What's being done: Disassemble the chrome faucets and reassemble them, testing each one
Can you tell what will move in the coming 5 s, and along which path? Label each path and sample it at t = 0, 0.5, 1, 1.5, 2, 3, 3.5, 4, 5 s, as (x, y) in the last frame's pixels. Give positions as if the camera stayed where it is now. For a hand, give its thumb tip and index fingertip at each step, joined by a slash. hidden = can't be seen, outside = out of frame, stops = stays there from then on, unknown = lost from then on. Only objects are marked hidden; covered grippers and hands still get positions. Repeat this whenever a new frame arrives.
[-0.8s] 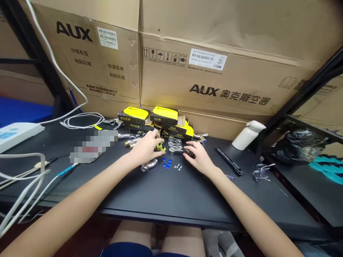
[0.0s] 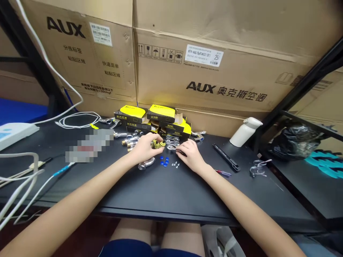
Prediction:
chrome faucet body: (146, 163) (146, 163) (146, 163) (146, 163) (146, 163) (146, 163) (144, 156) (148, 149) (160, 149)
chrome lever handle: (173, 148) (179, 138) (173, 146) stops
yellow and brass valve cartridge: (160, 144) (163, 143) (165, 150) (163, 147) (161, 148) (158, 149) stops
round metal faucet nozzle: hidden hidden hidden hidden hidden hidden (193, 152) (194, 152) (178, 153)
left hand: (163, 148)/(162, 143) (167, 147)/(166, 140) (171, 155)/(169, 145) (172, 153)/(171, 147) (172, 156)/(170, 150) (160, 153)/(160, 150) (151, 162)/(149, 156) (156, 143)/(158, 151) (171, 149)/(173, 150)
right hand: (177, 152)/(175, 151) (185, 146)/(182, 139) (179, 152)/(174, 146) (184, 148)/(179, 142) (177, 151)/(174, 152) (174, 154)/(176, 153) (184, 153)/(184, 150) (193, 154)/(195, 153) (179, 153)/(173, 148)

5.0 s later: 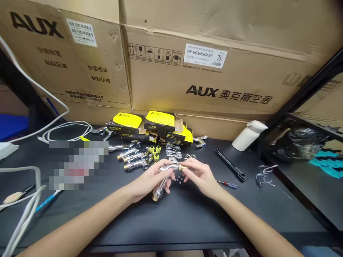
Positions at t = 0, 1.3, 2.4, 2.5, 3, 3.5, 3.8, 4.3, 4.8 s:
chrome faucet body: (163, 180) (169, 190) (149, 198) (139, 194) (131, 187) (121, 179) stops
chrome lever handle: (173, 159) (173, 159) (175, 160) (175, 160) (174, 161) (177, 157) (173, 166) (170, 168) (163, 156)
yellow and brass valve cartridge: (156, 158) (156, 158) (156, 158) (156, 158) (156, 158) (164, 164) (169, 171) (165, 173) hidden
round metal faucet nozzle: (181, 167) (187, 177) (155, 184) (145, 179) hidden hidden hidden hidden hidden
left hand: (175, 169)/(176, 167) (180, 180)/(177, 181) (153, 197)/(150, 190) (145, 198)/(139, 187) (157, 172)/(148, 165) (165, 167)/(163, 164) (172, 176)/(171, 171) (171, 180)/(174, 164) (166, 164)/(164, 156)
right hand: (184, 172)/(176, 165) (179, 181)/(182, 182) (184, 168)/(184, 168) (183, 168)/(181, 165) (175, 167)/(176, 167) (181, 164)/(183, 160) (178, 172)/(178, 167) (175, 176)/(168, 174) (172, 175)/(167, 174)

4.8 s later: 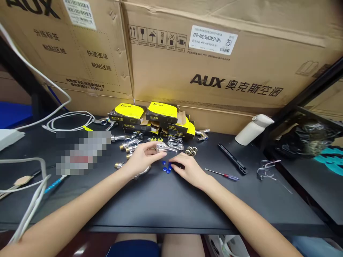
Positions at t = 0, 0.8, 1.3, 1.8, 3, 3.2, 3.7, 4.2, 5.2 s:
chrome lever handle: (164, 147) (165, 148) (170, 155) (171, 161) (166, 155) (166, 157) (169, 157) (170, 159) (175, 161)
small blue cap: hidden hidden (180, 152) (171, 161) hidden hidden (171, 157) (172, 158) (173, 159)
black utility knife: (232, 158) (232, 158) (232, 158) (232, 158) (232, 158) (232, 158) (232, 158) (232, 158) (234, 150)
left hand: (167, 154)/(165, 147) (168, 156)/(169, 149) (172, 163)/(172, 155) (172, 168)/(175, 161) (163, 158)/(170, 160) (164, 158)/(170, 154) (168, 162)/(173, 154) (168, 162)/(172, 157) (173, 169)/(176, 158)
right hand: (173, 166)/(168, 164) (173, 165)/(169, 163) (183, 155)/(185, 155) (176, 163)/(175, 163) (175, 164)/(173, 157) (172, 166)/(170, 157) (174, 165)/(170, 157) (173, 167)/(172, 167) (228, 142)/(229, 136)

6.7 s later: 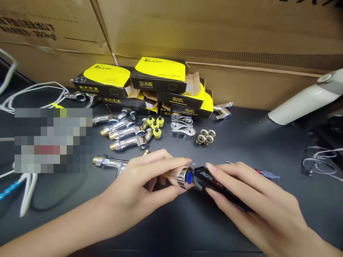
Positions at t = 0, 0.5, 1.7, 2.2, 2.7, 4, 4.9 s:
chrome lever handle: (186, 178) (181, 176) (181, 174) (175, 164) (158, 142) (155, 139) (150, 142)
small blue cap: (190, 178) (190, 175) (190, 176) (187, 164) (166, 153) stops
black utility knife: (221, 187) (220, 185) (220, 185) (216, 179) (243, 159) (257, 146) hidden
left hand: (181, 184)/(194, 167) (175, 178)/(186, 164) (172, 174)/(191, 165) (169, 167)/(182, 154) (154, 146)/(163, 133) (156, 147)/(158, 136) (151, 151)/(155, 140)
right hand: (221, 192)/(208, 172) (219, 193)/(203, 171) (213, 196)/(203, 171) (207, 187)/(198, 164) (222, 149)/(218, 132) (242, 129)/(232, 123) (186, 133)/(188, 127)

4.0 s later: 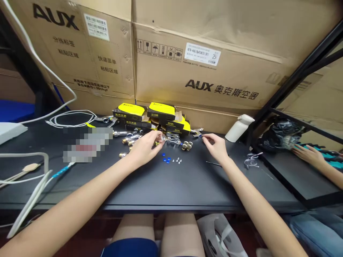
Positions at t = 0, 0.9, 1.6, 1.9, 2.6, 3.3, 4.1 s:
chrome lever handle: (161, 138) (160, 138) (159, 137) (159, 133) (159, 133) (171, 146) (173, 150)
small silver screw: hidden hidden hidden hidden hidden (177, 142) (173, 149)
left hand: (162, 142)/(163, 137) (160, 142)/(162, 137) (157, 140)/(160, 135) (159, 138)/(159, 134) (161, 138)/(160, 136) (171, 151)/(173, 148) (173, 156)/(176, 149)
right hand: (205, 138)/(201, 136) (176, 143)/(177, 141) (174, 147)/(172, 149) (169, 154)/(165, 157) (171, 162)/(172, 164) (179, 145)/(178, 141) (179, 158)/(172, 151)

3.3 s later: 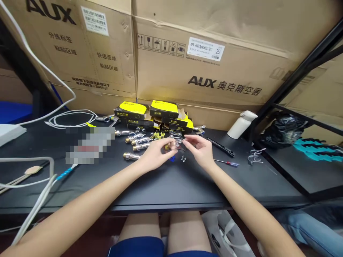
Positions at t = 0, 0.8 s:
small silver screw: (182, 141) (181, 148)
right hand: (185, 143)/(183, 139) (186, 156)/(181, 150)

